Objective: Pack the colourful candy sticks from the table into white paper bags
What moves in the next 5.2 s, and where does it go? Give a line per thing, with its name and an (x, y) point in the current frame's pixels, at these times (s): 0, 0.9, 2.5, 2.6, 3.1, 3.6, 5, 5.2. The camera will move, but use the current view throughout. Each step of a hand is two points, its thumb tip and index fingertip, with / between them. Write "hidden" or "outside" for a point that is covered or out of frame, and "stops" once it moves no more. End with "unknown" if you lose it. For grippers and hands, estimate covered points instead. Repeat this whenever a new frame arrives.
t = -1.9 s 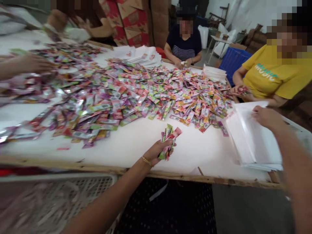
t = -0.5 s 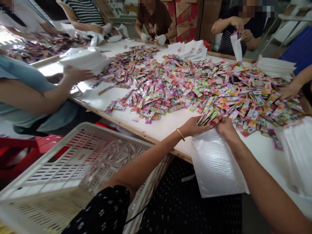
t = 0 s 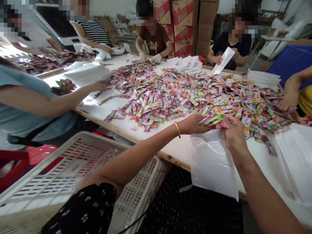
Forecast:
white paper bag: (214, 161) (210, 139) (251, 154) (249, 157) stops
bunch of colourful candy sticks: (213, 120) (225, 116) hidden hidden hidden hidden hidden hidden
left hand: (211, 130)/(208, 128) (228, 127)/(223, 119) unknown
right hand: (221, 115)/(218, 121) (238, 106)/(225, 107) (263, 123)/(260, 125) (254, 125)/(254, 128) (222, 119)/(227, 112) (189, 124)/(196, 118) (207, 138)/(209, 138) (210, 140)/(213, 139)

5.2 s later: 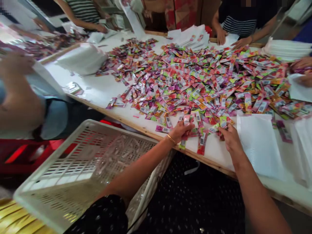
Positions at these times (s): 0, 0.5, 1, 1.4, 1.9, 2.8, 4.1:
bunch of colourful candy sticks: (222, 124) (218, 133) (221, 130) (223, 122) (204, 114) (206, 121) (231, 135)
left hand: (197, 125)/(194, 126) (194, 133)/(191, 127) (196, 132)/(190, 131) (181, 109)/(177, 109) (188, 112)/(186, 109) (202, 121)/(198, 123) (213, 128)/(208, 125)
right hand: (218, 127)/(221, 126) (216, 137)/(218, 137) (217, 134)/(219, 132) (220, 129)/(220, 126) (202, 119)/(204, 116) (205, 125)/(207, 123) (227, 136)/(226, 139)

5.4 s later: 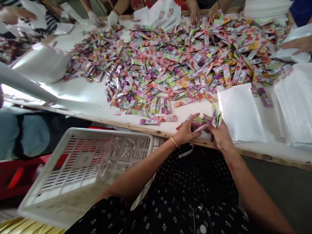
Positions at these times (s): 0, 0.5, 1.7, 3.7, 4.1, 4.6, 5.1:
white paper bag: (241, 114) (241, 114) (241, 114) (244, 109) (241, 129) (251, 159) (258, 156)
bunch of colourful candy sticks: (209, 122) (207, 120) (203, 120) (219, 65) (236, 31) (277, 104) (277, 100)
left hand: (202, 132)/(200, 115) (206, 126)/(204, 123) (208, 121)/(206, 122) (234, 66)/(241, 62) (249, 72)/(244, 63) (269, 128)/(270, 104) (272, 119)/(273, 95)
right hand: (205, 123)/(208, 115) (205, 122)/(206, 118) (202, 128)/(201, 117) (234, 91)/(226, 86) (230, 122)/(224, 115) (267, 116)/(261, 103) (277, 105)/(265, 101)

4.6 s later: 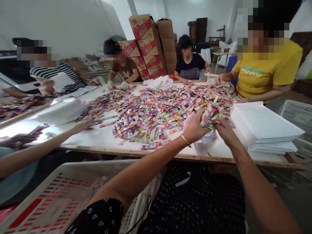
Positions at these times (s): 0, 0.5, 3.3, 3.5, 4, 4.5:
white paper bag: (204, 138) (204, 135) (192, 140) (190, 142) (194, 145) (204, 150)
left hand: (211, 126)/(208, 116) (212, 122)/(211, 113) (193, 148)/(193, 148) (190, 156)/(192, 155) (190, 173)/(189, 177) (175, 161)/(180, 151)
right hand: (212, 122)/(210, 118) (214, 117)/(211, 117) (193, 158)/(195, 164) (197, 160)/(197, 166) (204, 159)/(207, 165) (226, 164)/(225, 154)

